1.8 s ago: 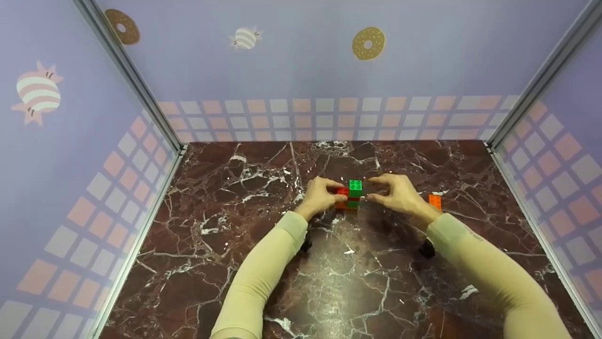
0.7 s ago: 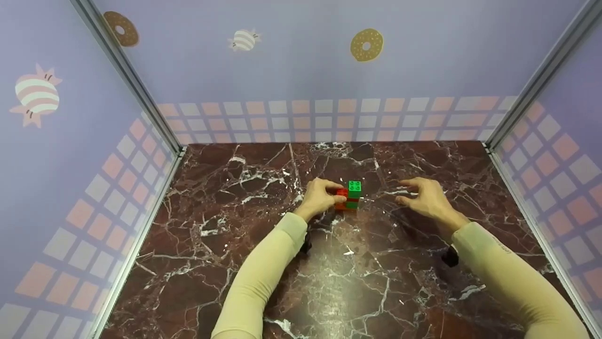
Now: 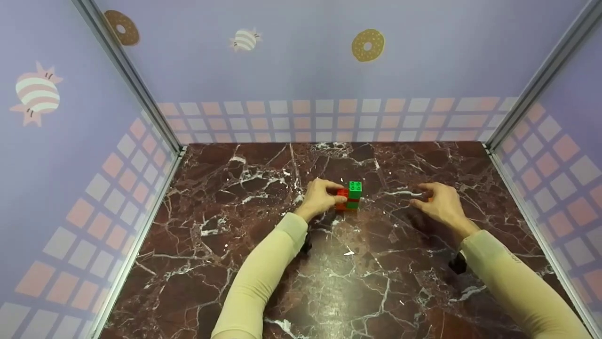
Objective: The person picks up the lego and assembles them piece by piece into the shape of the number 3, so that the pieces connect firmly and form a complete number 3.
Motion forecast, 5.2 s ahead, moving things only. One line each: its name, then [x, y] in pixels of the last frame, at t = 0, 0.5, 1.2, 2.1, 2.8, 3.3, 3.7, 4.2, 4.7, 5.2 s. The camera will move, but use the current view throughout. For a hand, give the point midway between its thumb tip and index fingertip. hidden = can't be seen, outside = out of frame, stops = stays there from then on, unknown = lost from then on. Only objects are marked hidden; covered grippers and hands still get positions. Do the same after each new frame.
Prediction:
orange lego brick: [434, 203] [434, 203] [434, 203] [432, 203] [427, 201] [417, 196] [410, 193] [401, 189] [391, 184] [374, 181]
right hand: [411, 189] [420, 193] [426, 206] [425, 204] [426, 202] [416, 196] [409, 194] [402, 189] [392, 183] [375, 180]

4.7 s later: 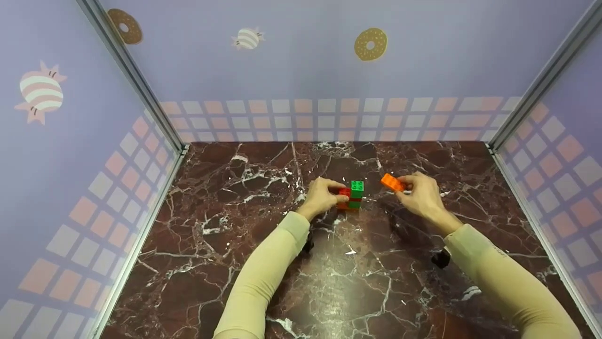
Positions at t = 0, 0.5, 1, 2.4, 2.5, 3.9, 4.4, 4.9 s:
orange lego brick: [393, 184] [376, 180] [360, 182] [352, 182] stops
left hand: [344, 189] [343, 189] [344, 189] [345, 176] [345, 177] [343, 177] [339, 182] [339, 183]
right hand: [394, 183] [377, 180] [362, 180] [354, 179] [354, 179] [354, 179] [358, 186] [357, 186]

